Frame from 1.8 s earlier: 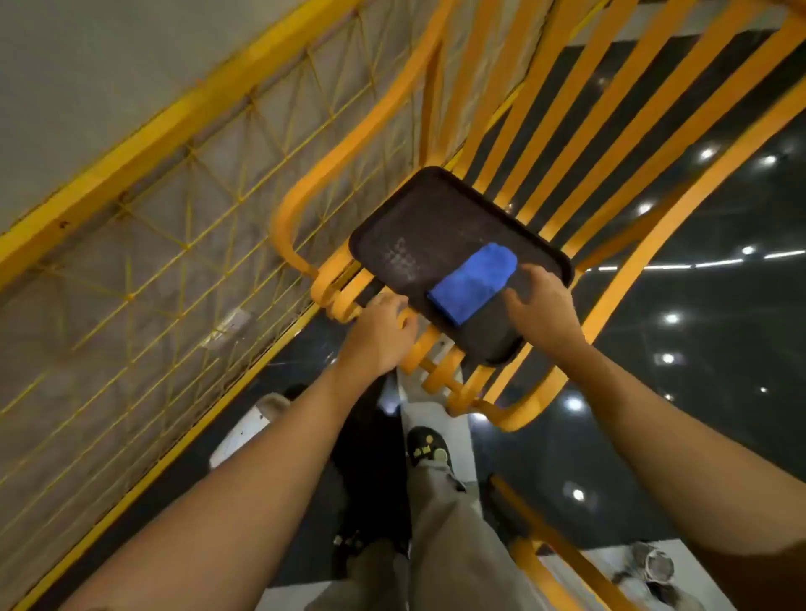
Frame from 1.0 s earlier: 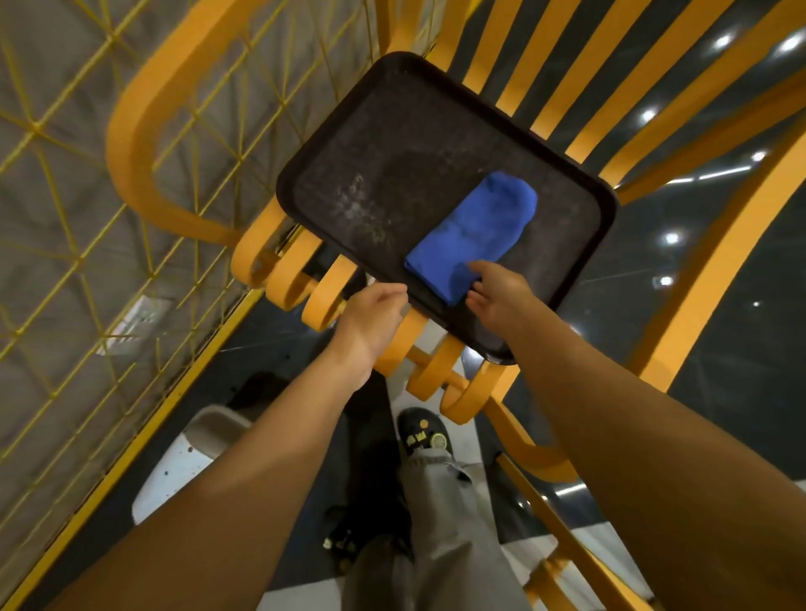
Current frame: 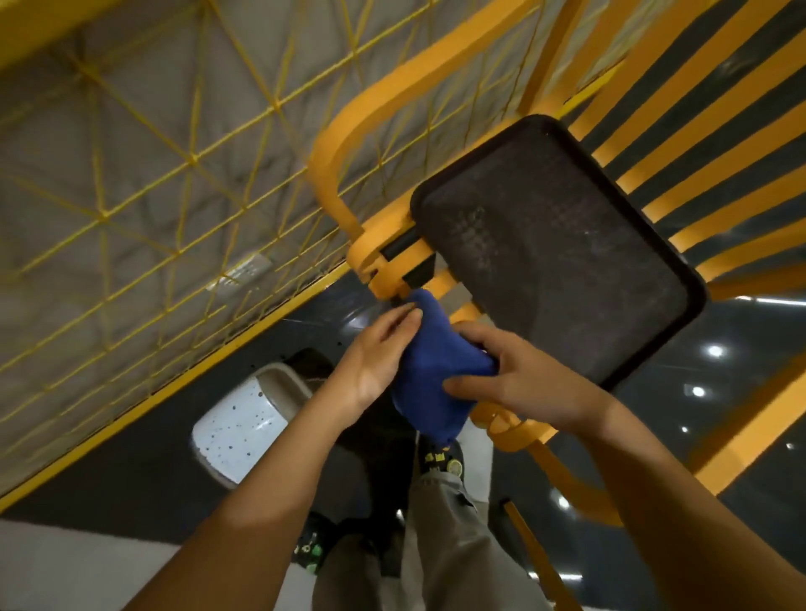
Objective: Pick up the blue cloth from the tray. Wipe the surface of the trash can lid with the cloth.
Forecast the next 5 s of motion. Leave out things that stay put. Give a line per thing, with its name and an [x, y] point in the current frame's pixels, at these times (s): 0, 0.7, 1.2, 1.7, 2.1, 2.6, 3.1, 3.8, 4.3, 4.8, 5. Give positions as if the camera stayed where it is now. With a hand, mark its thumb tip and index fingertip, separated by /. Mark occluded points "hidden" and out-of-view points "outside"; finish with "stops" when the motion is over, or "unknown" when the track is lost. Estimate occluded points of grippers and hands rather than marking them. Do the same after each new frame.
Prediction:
blue cloth: [435, 369] [258, 465] [240, 459] [261, 520] [231, 607] outside [189, 556] [208, 449] [210, 449] [206, 453] [228, 439]
left hand: [417, 308]/[427, 299] [204, 445]/[252, 428] [213, 448]/[229, 426] [223, 539]/[248, 501] outside/[224, 570] outside [175, 560]/[163, 540] [219, 450]/[190, 436] [221, 450]/[191, 439] [216, 455]/[187, 444] [235, 445]/[209, 431]
right hand: [443, 378]/[431, 350] [252, 450]/[250, 416] [211, 473]/[230, 439] [233, 546]/[257, 489] outside/[217, 592] [233, 585]/[235, 545] [266, 506]/[263, 465] [272, 434]/[244, 395] stops

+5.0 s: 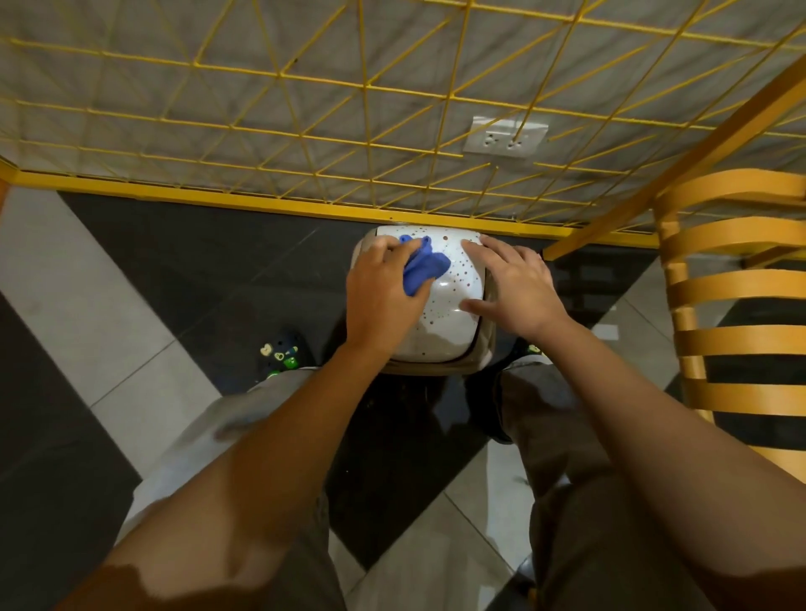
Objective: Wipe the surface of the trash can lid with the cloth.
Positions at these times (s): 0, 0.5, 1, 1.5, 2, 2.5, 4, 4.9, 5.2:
blue cloth: [422, 263] [399, 238] [376, 224] [378, 251] [394, 274] [407, 273] [438, 249] [464, 248] [428, 292]
left hand: [430, 274]/[414, 237] [411, 245]/[390, 211] [385, 224]/[359, 207] [386, 254]/[363, 236] [402, 281]/[381, 259] [416, 258]/[403, 265] [393, 278]/[388, 225] stops
right hand: [461, 298]/[468, 232] [459, 301]/[465, 235] [462, 301]/[464, 233] [462, 301]/[464, 233] [463, 301]/[464, 232] [457, 281]/[472, 222] [438, 262]/[437, 220] [465, 256]/[471, 211] [434, 307]/[430, 267]

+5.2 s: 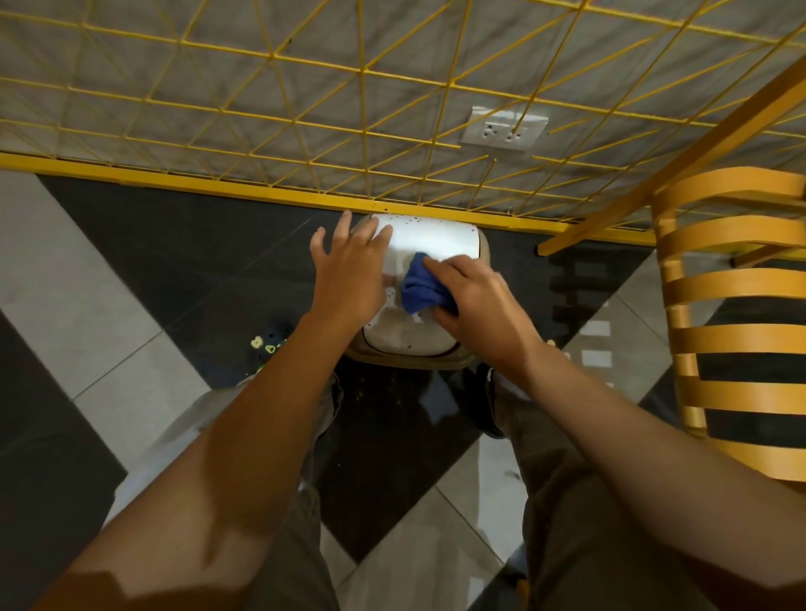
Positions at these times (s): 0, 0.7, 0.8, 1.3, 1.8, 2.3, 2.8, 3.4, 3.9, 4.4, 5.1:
blue cloth: [426, 286] [455, 264] [465, 256] [471, 262] [487, 253] [483, 279] [492, 270] [482, 280] [465, 326] [436, 257] [415, 285]
left hand: [388, 269]/[386, 218] [392, 274]/[386, 219] [392, 274]/[386, 218] [392, 273]/[386, 217] [392, 272]/[386, 216] [391, 272]/[385, 217] [395, 273]/[388, 218] [398, 272]/[387, 218] [403, 273]/[390, 219] [448, 223]/[440, 247] [407, 305]/[409, 268]
right hand: [431, 301]/[427, 260] [461, 278]/[465, 230] [467, 267]/[476, 218] [476, 271]/[480, 224] [491, 253]/[491, 210] [483, 282]/[489, 239] [494, 273]/[502, 235] [487, 291]/[494, 245] [464, 325]/[464, 292] [451, 251]/[444, 262] [462, 280]/[458, 225]

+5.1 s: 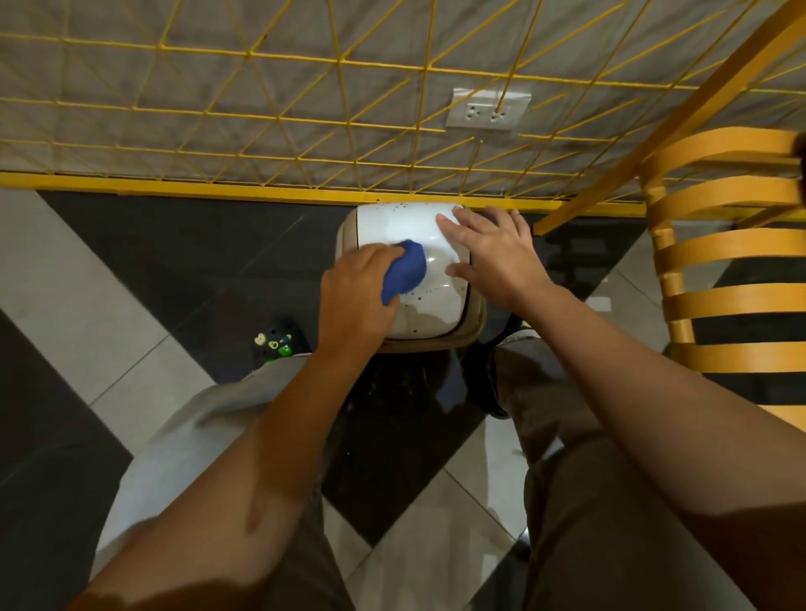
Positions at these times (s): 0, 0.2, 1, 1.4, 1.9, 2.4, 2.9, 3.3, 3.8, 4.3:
blue cloth: [403, 270] [422, 302] [418, 280] [443, 326] [462, 319] [464, 310] [463, 319] [418, 346] [433, 354] [433, 342]
left hand: [396, 290]/[396, 254] [401, 322]/[411, 297] [408, 303]/[402, 263] [424, 337]/[434, 315] [440, 345]/[452, 315] [445, 331]/[451, 300] [450, 332]/[447, 313] [406, 364]/[404, 341] [423, 370]/[415, 360] [439, 350]/[417, 337]
right hand: [450, 262]/[442, 208] [451, 263]/[442, 208] [453, 243]/[438, 210] [451, 239]/[439, 212] [447, 221]/[439, 219] [448, 222]/[442, 215] [448, 222]/[441, 217] [447, 228]/[439, 214] [434, 278]/[441, 208] [436, 276]/[442, 210]

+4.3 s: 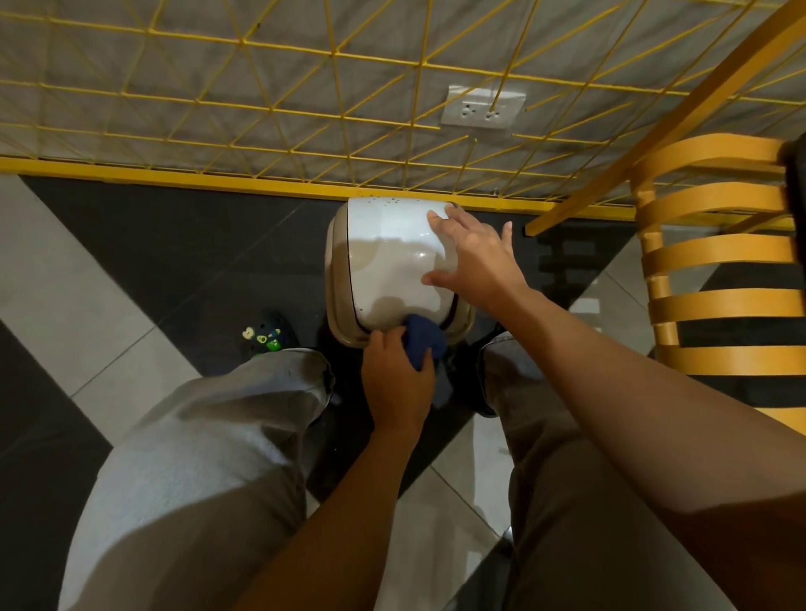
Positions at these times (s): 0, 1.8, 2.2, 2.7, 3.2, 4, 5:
blue cloth: [422, 339] [376, 298] [377, 289] [379, 299] [404, 322] [329, 331] [407, 356]
left hand: [427, 347]/[406, 334] [370, 298]/[373, 313] [370, 282]/[362, 287] [367, 295]/[370, 304] [391, 317]/[393, 328] [330, 328]/[306, 326] [397, 348]/[391, 348]

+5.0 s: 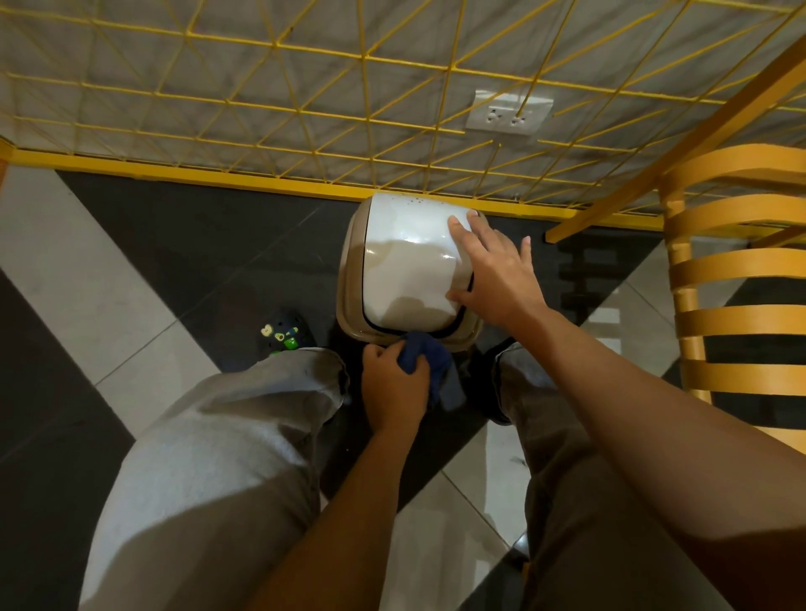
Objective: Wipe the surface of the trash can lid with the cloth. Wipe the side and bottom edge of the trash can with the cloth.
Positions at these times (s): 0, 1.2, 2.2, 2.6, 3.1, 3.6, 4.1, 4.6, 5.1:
blue cloth: [426, 360] [447, 186] [409, 176] [368, 187] [485, 216] [490, 254] [535, 283] [495, 260] [484, 306]
left hand: [416, 352]/[410, 352] [404, 273]/[396, 212] [399, 285]/[390, 226] [401, 282]/[392, 233] [470, 192]/[457, 200] [509, 243]/[486, 229] [553, 295]/[563, 266] [469, 253]/[470, 205] [470, 254]/[469, 206]
right hand: [453, 288]/[457, 213] [448, 180]/[454, 190] [407, 173]/[414, 179] [369, 179]/[366, 169] [506, 206]/[495, 207] [503, 254]/[518, 251] [531, 261]/[526, 257] [492, 245]/[510, 237] [473, 302]/[492, 290]

